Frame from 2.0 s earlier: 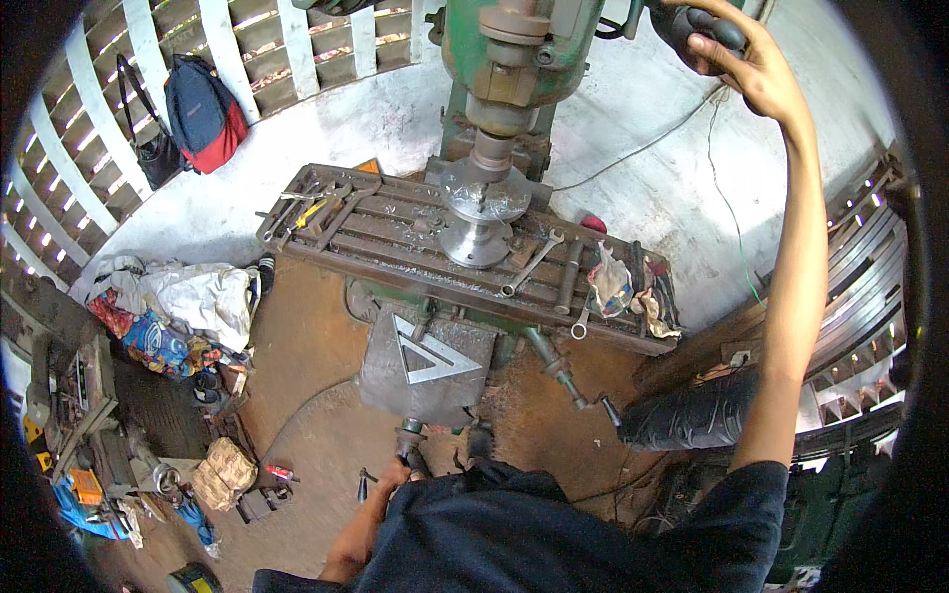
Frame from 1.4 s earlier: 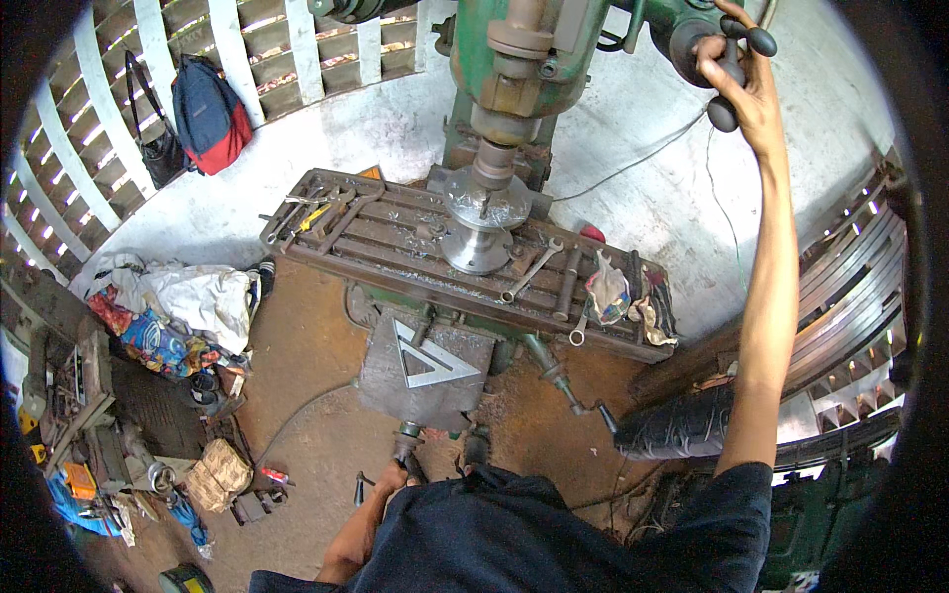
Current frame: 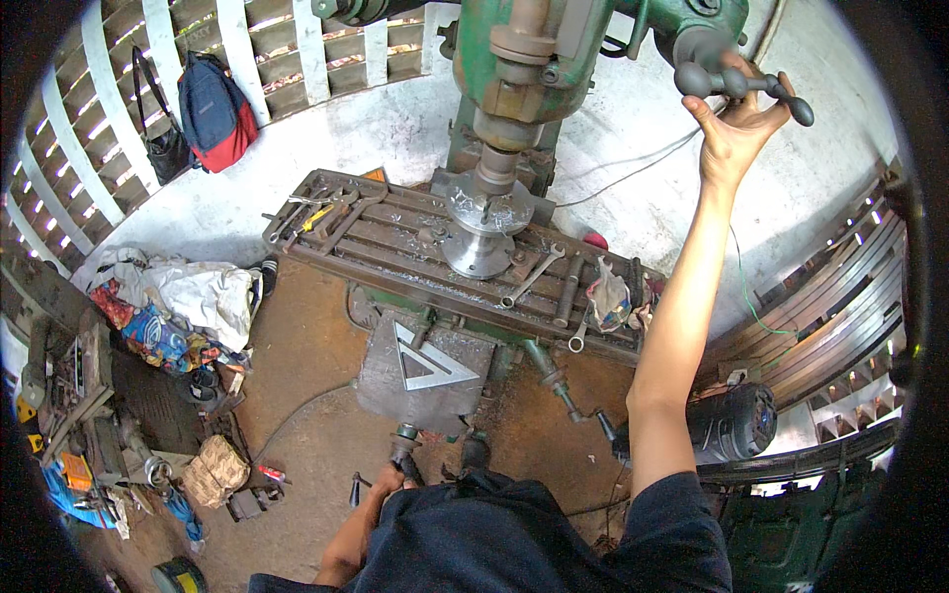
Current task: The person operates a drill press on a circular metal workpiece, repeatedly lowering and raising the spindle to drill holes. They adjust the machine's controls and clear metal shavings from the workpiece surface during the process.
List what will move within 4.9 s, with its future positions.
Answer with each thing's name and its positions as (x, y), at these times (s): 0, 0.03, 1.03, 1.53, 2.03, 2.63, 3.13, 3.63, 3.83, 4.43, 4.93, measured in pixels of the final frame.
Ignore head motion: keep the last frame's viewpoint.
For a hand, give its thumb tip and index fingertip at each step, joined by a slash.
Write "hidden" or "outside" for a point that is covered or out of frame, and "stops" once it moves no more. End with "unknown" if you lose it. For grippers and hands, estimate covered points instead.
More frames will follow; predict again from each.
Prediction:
black ball-ended feed handle: (738, 85) (739, 85) (745, 95) (730, 77) (734, 76) (731, 83) (729, 96) (721, 96) (718, 100) (712, 84) (727, 77)
right hand: (681, 99)/(775, 75) (681, 97)/(775, 76) (770, 105)/(782, 81) (697, 92)/(673, 46) (697, 67)/(687, 25) (719, 46)/(736, 18) (733, 68)/(735, 48) (712, 101)/(713, 58) (720, 116)/(722, 61) (710, 91)/(732, 59) (710, 73)/(735, 70)

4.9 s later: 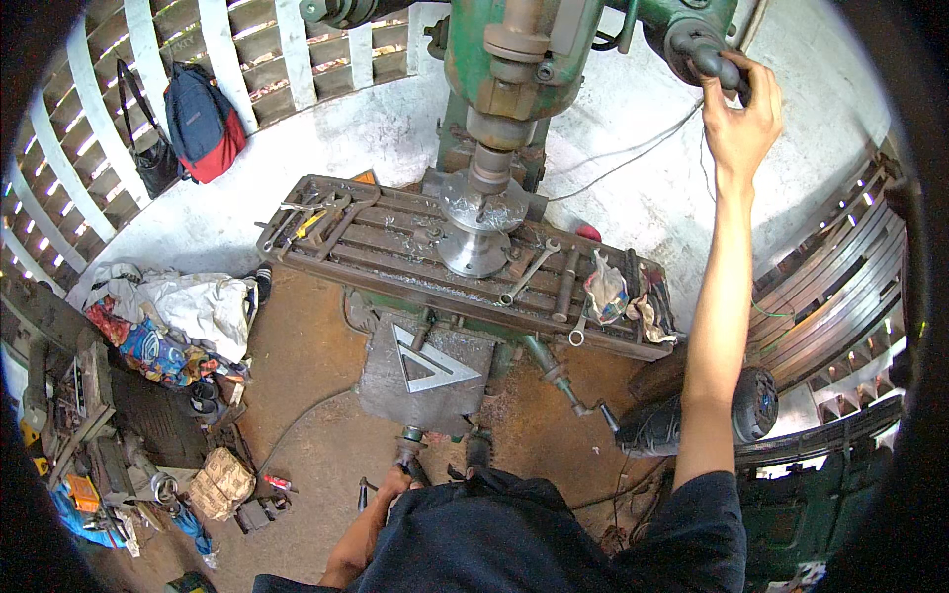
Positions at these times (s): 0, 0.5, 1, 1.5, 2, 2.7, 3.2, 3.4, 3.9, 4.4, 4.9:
black ball-ended feed handle: (718, 68) (700, 52) (725, 56) (725, 64) (733, 68) (734, 75) (733, 75) (733, 76) (738, 81) (717, 70) (724, 66)
right hand: (701, 65)/(726, 61) (698, 67)/(685, 27) (698, 45)/(698, 16) (701, 39)/(699, 4) (726, 36)/(741, 16) (688, 108)/(762, 48) (684, 103)/(762, 49) (677, 89)/(766, 64) (785, 72)/(792, 44) (697, 78)/(674, 33) (689, 70)/(681, 20)

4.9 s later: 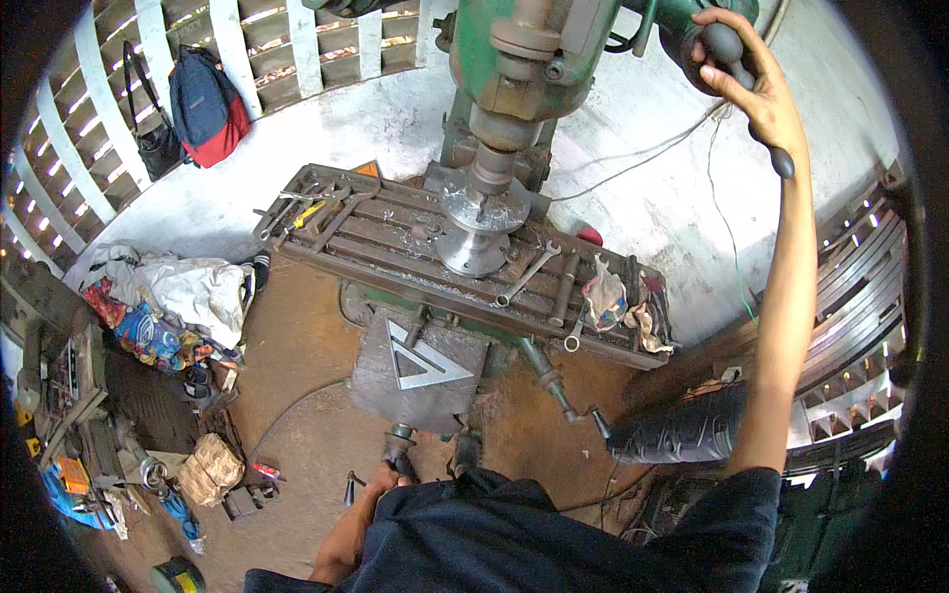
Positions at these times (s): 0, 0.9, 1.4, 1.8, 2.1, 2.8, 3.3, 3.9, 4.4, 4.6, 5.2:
black ball-ended feed handle: (741, 77) (734, 101) (720, 93) (720, 86) (737, 74) (747, 77) (748, 84) (733, 99) (727, 104) (716, 90) (749, 99)
right hand: (706, 78)/(700, 26) (720, 114)/(723, 37) (709, 99)/(751, 66) (713, 97)/(758, 68) (706, 76)/(760, 84) (728, 37)/(721, 12) (771, 61)/(786, 59) (717, 129)/(730, 125) (713, 110)/(728, 63) (704, 103)/(720, 51) (785, 121)/(799, 110)

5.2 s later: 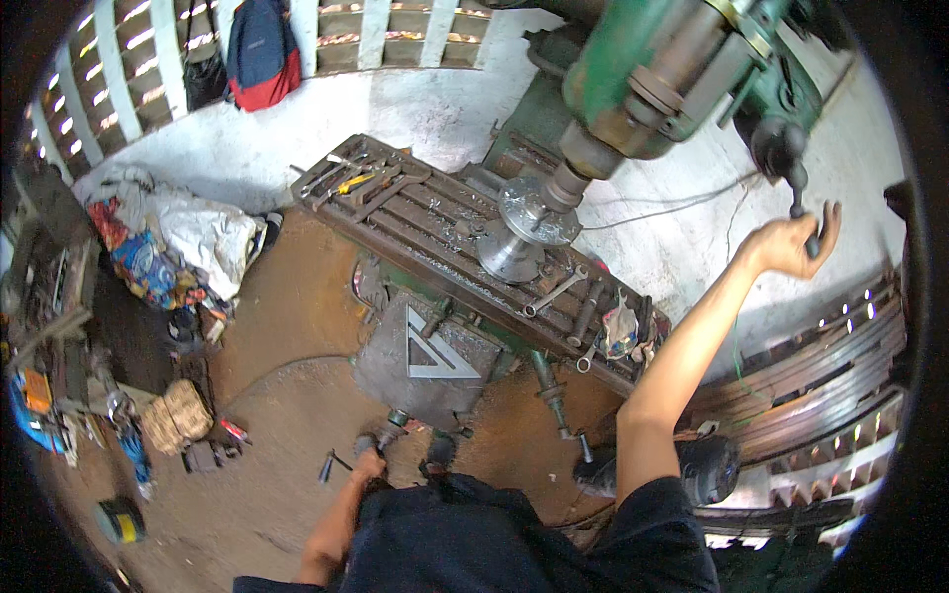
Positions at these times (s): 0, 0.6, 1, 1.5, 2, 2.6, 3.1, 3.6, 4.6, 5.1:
black ball-ended feed handle: (796, 185) (813, 169) (782, 163) (812, 177) (816, 180) (783, 155) (807, 199) (807, 158) (805, 201) (804, 183)
left hand: (382, 464)/(375, 456) (397, 466)/(387, 456) (403, 468)/(392, 456) (403, 469)/(391, 457) (388, 469)/(382, 457) (377, 468)/(365, 456) (371, 463)/(365, 453) (375, 460)/(366, 453) (371, 459)/(366, 452) (368, 457)/(362, 453)
right hand: (820, 211)/(833, 204) (847, 124)/(846, 79) (780, 157)/(772, 89) (833, 162)/(843, 134) (850, 170)/(871, 148) (806, 142)/(810, 132) (820, 216)/(829, 212) (808, 169)/(824, 166) (823, 252)/(827, 227) (845, 239)/(842, 221)

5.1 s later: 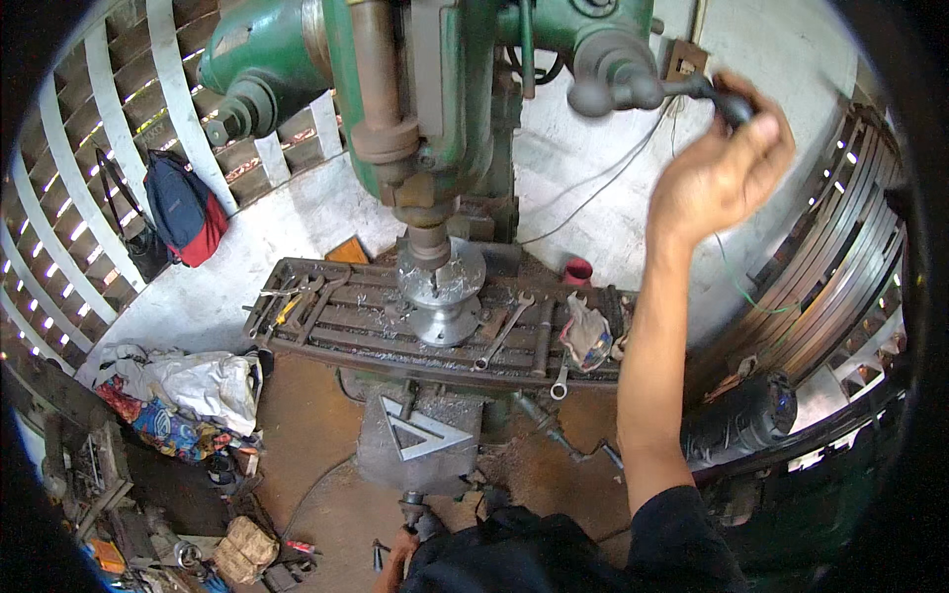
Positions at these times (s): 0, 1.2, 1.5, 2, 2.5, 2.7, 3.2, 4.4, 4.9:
black ball-ended feed handle: (660, 92) (658, 87) (645, 84) (660, 86) (660, 83) (675, 105) (622, 79) (731, 72) (731, 72)
left hand: (416, 534)/(410, 532) (418, 534)/(411, 529) (416, 531)/(411, 526) (417, 538)/(411, 531) (396, 550)/(385, 544) (399, 551)/(389, 540) (409, 557)/(386, 548) (390, 549)/(376, 536) (385, 561)/(370, 548)
right hand: (757, 126)/(743, 104) (614, 141)/(642, 116) (606, 91)/(624, 56) (624, 108)/(636, 81) (608, 82)/(610, 64) (700, 133)/(722, 117) (582, 106)/(599, 58) (615, 445)/(626, 442) (618, 440)/(628, 450)

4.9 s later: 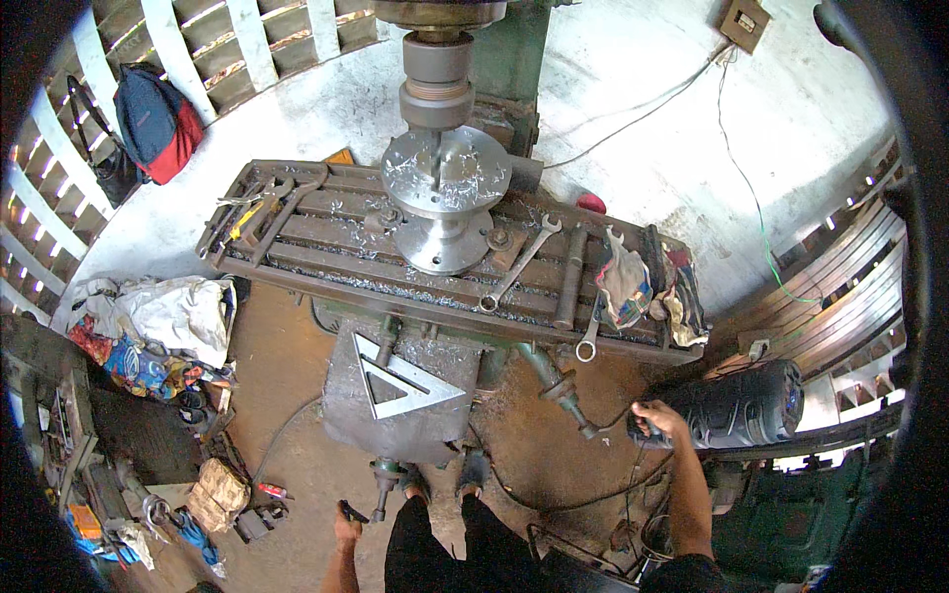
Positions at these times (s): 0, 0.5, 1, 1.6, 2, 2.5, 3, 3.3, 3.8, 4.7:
long bent crank with black grip: (620, 418) (625, 433) (620, 442) (617, 453) (624, 435) (579, 466) (602, 474) (607, 440) (624, 454) (641, 425)
short metal crank with black grip: (359, 516) (357, 522) (357, 523) (356, 523) (356, 523) (361, 522) (361, 522) (405, 532) (352, 537) (405, 547)
left hand: (356, 519)/(341, 503) (354, 515)/(338, 499) (333, 496)/(315, 477) (333, 501)/(312, 482) (351, 519)/(329, 499) (363, 524)/(338, 503) (370, 526)/(342, 503) (434, 535)/(420, 530) (341, 546)/(336, 549) (438, 564)/(430, 564)
right hand: (629, 411)/(637, 423) (636, 426)/(650, 433) (637, 433)/(651, 436) (634, 439)/(644, 431) (636, 429)/(656, 421) (543, 489)/(562, 483) (582, 509)/(596, 498) (596, 451)/(601, 453) (629, 483)/(640, 475) (661, 425)/(675, 419)

